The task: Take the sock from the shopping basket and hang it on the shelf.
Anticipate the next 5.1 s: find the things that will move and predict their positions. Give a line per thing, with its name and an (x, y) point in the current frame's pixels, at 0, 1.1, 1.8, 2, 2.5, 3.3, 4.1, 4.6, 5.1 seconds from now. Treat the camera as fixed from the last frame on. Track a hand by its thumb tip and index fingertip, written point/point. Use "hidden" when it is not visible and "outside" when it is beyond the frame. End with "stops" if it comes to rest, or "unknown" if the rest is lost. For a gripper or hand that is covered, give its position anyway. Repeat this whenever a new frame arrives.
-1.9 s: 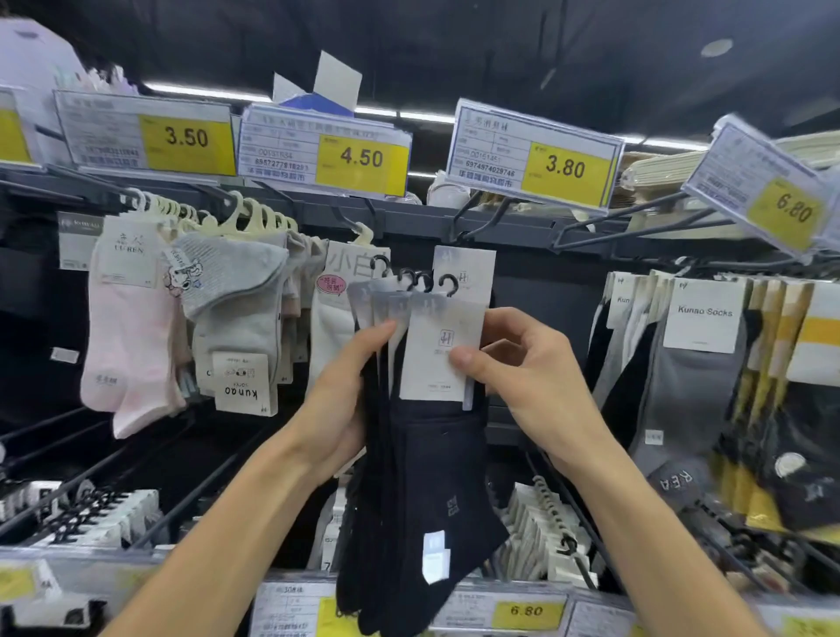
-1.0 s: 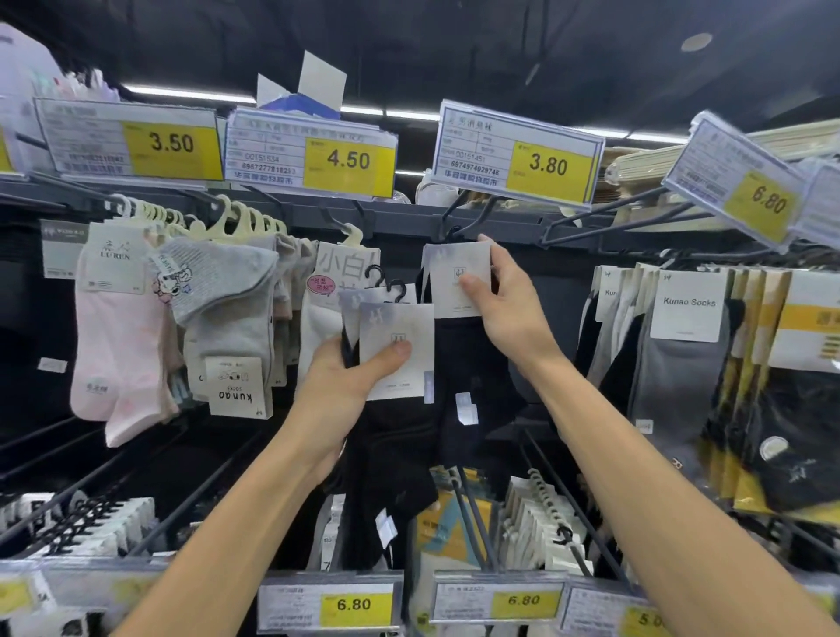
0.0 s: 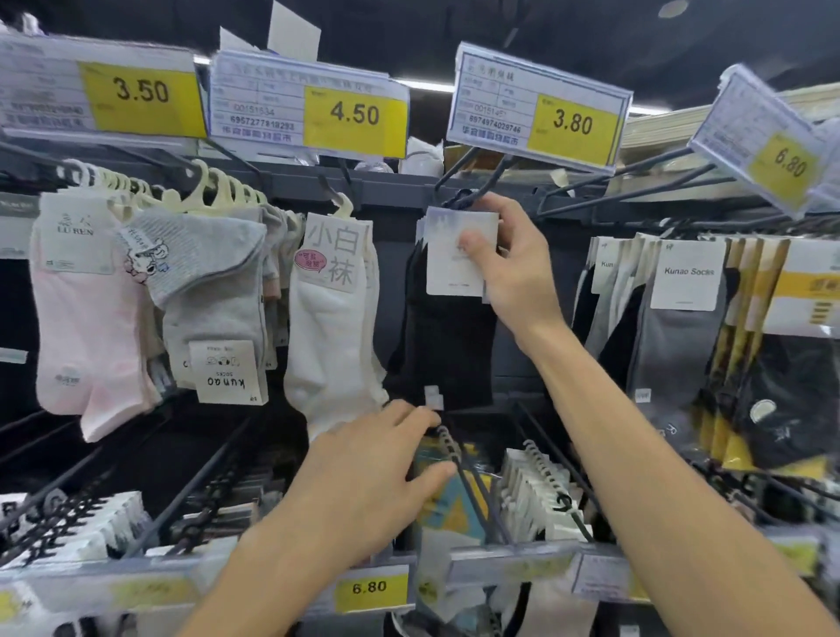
black ankle socks with white label: (450, 309) hidden hidden hidden hidden hidden hidden (480, 306) (480, 306)

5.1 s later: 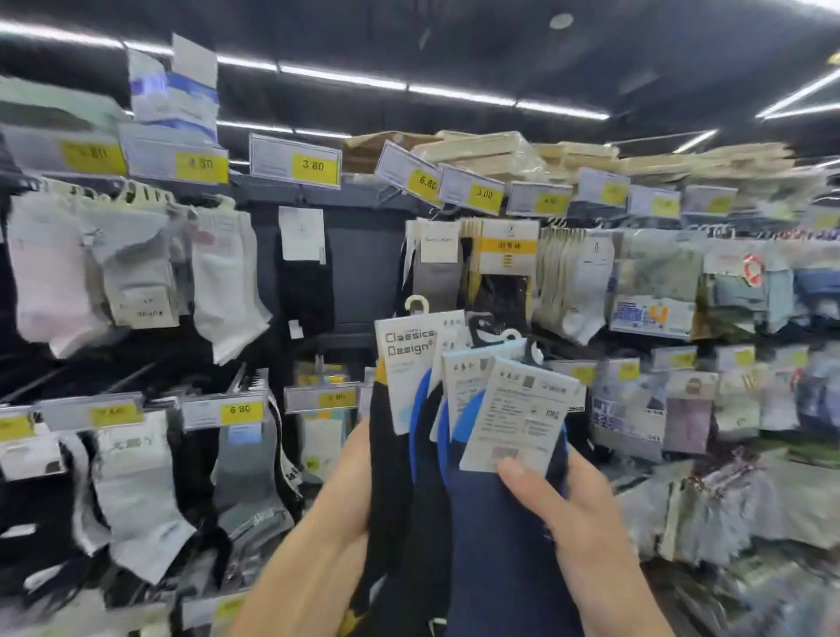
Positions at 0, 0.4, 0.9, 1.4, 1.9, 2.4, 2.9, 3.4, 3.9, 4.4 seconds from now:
blue socks with orange trim: (505, 519) (569, 473) (654, 451) (679, 450) (646, 409) (454, 334) (327, 340) (327, 347) (374, 339) (383, 269)
blue and green-trimmed black socks: (427, 493) (452, 466) (520, 464) (545, 467) (509, 446) (369, 387) (295, 357) (292, 368) (306, 357) (332, 360)
black socks with yellow heel: (391, 460) (412, 421) (503, 374) (512, 368) (455, 362) (302, 322) (265, 299) (257, 303) hidden hidden
left hand: (426, 389)/(471, 401) (406, 344)/(431, 333) (544, 349)/(538, 322) (565, 348)/(525, 332) (524, 357)/(485, 330) (356, 325)/(349, 310) (329, 305)/(322, 282) (312, 295)/(312, 281) (313, 286)/(308, 272) (329, 295)/(333, 282)
right hand: (508, 482)/(492, 417) (557, 405)/(558, 356) (565, 373)/(572, 325) (573, 381)/(571, 328) (559, 353)/(544, 324) (458, 311)/(453, 281) (379, 300)/(357, 278) (367, 291)/(369, 289) (392, 273)/(398, 250) (392, 224)/(402, 200)

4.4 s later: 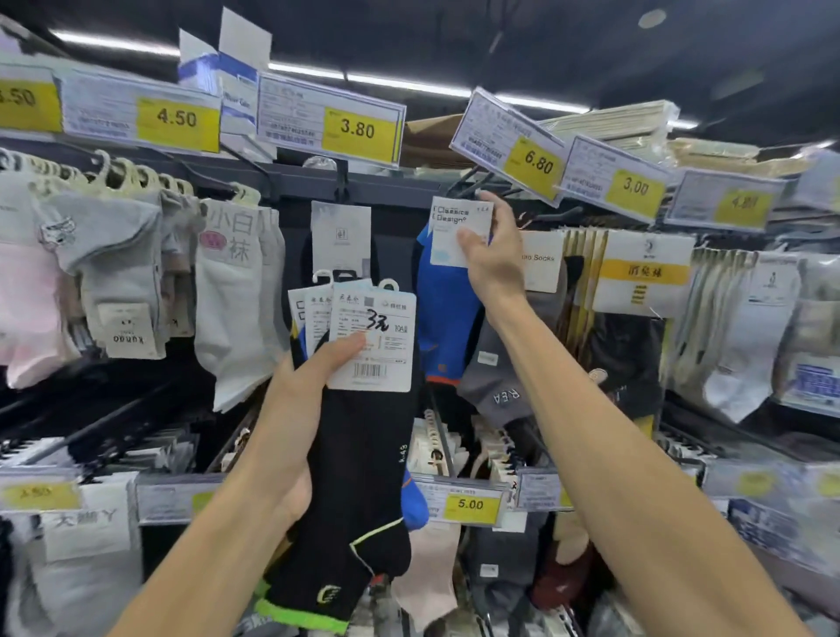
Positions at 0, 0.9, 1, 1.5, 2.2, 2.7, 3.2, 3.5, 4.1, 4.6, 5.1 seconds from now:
blue socks with orange trim: (449, 296) (448, 265) (448, 265) (448, 265) (448, 265) (448, 265) (448, 265) hidden hidden hidden hidden
blue and green-trimmed black socks: (361, 460) (400, 438) (407, 435) (390, 437) (414, 432) (432, 434) (450, 315) (431, 294) stops
black socks with yellow heel: hidden hidden hidden hidden hidden hidden (373, 455) (354, 468) (367, 453) (383, 430) (449, 301)
left hand: (366, 345)/(374, 320) (373, 318)/(397, 306) (386, 319)/(396, 302) (409, 356)/(409, 315) (413, 365)/(396, 259) (455, 353)/(418, 266) (391, 333)/(390, 278) (377, 337)/(379, 283) (424, 340)/(372, 280) (400, 316)/(431, 322) (426, 427)/(426, 382)
right hand: (464, 232)/(481, 199) (421, 328)/(425, 296) (422, 326)/(428, 289) (431, 292)/(430, 289) (426, 279)/(423, 283) (445, 287)/(441, 293) (484, 191)/(475, 196) (470, 189)/(460, 189) (451, 274)/(449, 244) (435, 294)/(420, 280) (500, 203)/(487, 192)

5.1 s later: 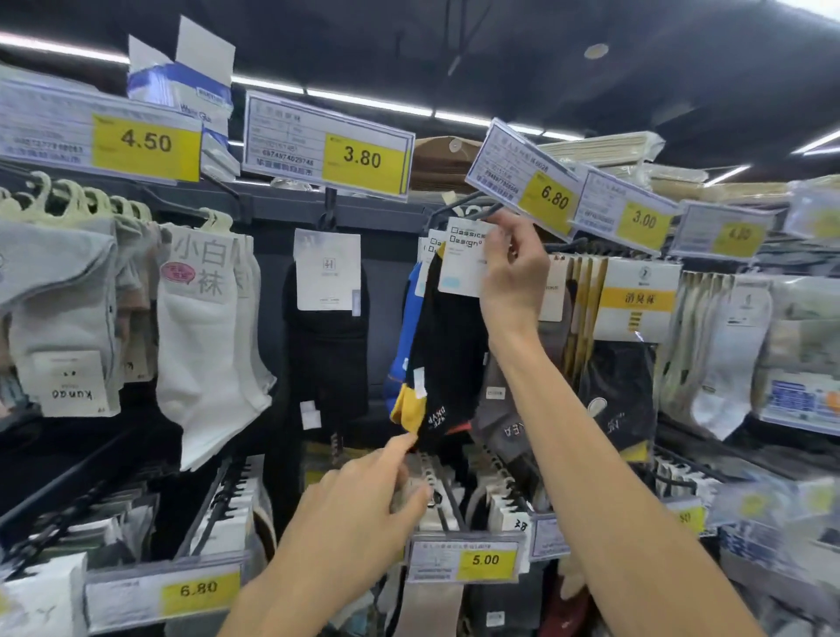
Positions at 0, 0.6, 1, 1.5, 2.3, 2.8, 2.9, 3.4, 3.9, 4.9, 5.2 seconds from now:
black socks with yellow heel: (449, 335) (469, 410) stops
left hand: (435, 478)/(430, 425) (528, 522)/(547, 517) unknown
right hand: (498, 231)/(484, 220) (544, 505)/(524, 466) unknown

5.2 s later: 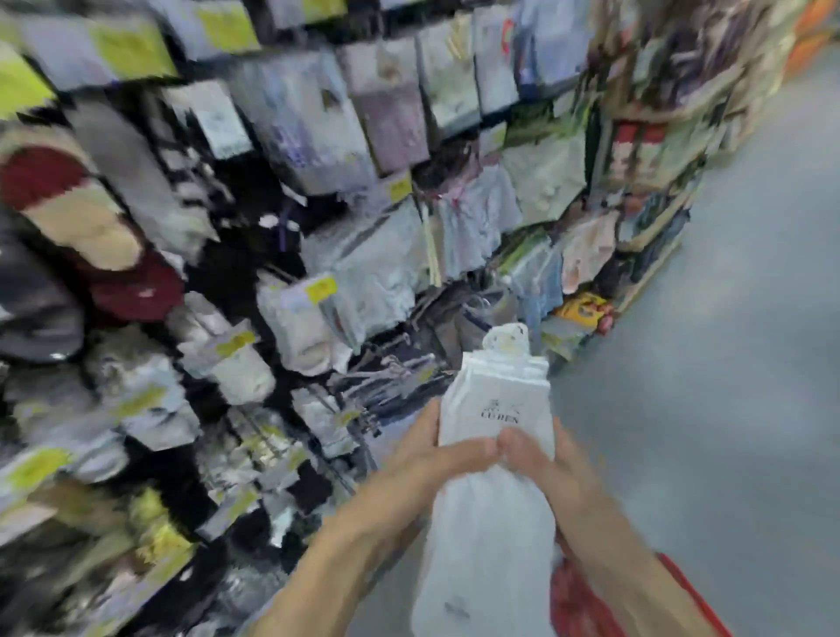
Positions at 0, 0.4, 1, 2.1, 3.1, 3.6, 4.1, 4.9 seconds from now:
white and pink socks: (492, 506) hidden hidden (217, 264) (201, 204) (144, 159) (84, 112) (84, 112)
cream dotted socks: hidden hidden hidden (155, 285) (152, 243) (151, 240) (157, 235) (192, 199)

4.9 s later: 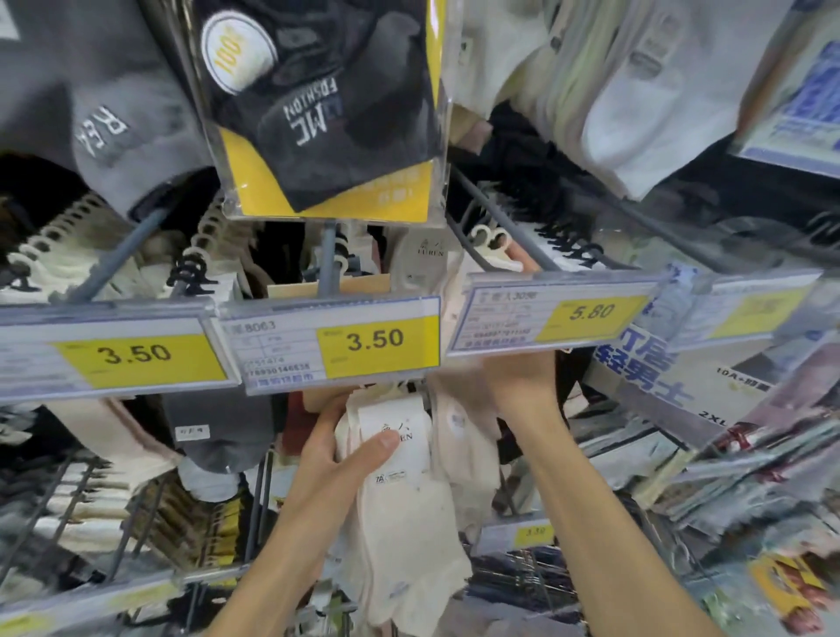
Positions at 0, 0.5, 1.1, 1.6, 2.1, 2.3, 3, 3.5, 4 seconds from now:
cream dotted socks: (466, 394) (429, 278) (432, 265) (432, 265) hidden hidden hidden hidden hidden
cream and pale pink socks: (400, 512) (398, 511) (436, 521) (473, 400) (434, 280) (435, 274) (435, 274) hidden hidden
ivory ankle socks: hidden hidden hidden (408, 519) (400, 518) (396, 514) (432, 512) (467, 391) (437, 274)
cream and light blue socks: hidden hidden hidden hidden hidden hidden (372, 483) (394, 490) (395, 490)
left hand: (396, 444)/(378, 391) (393, 448)/(378, 391) (412, 436)/(400, 393) (408, 446)/(396, 399) (407, 452)/(386, 403) (404, 451)/(375, 399) (416, 443)/(394, 394) (402, 416)/(383, 385) (399, 423)/(383, 384)
right hand: (481, 341)/(480, 335) (441, 345)/(431, 334) (450, 444)/(450, 418) (492, 356)/(475, 359) (463, 348)/(454, 343) (442, 380)/(445, 367) (442, 444)/(443, 422) (502, 318)/(486, 314) (428, 364)/(437, 334)

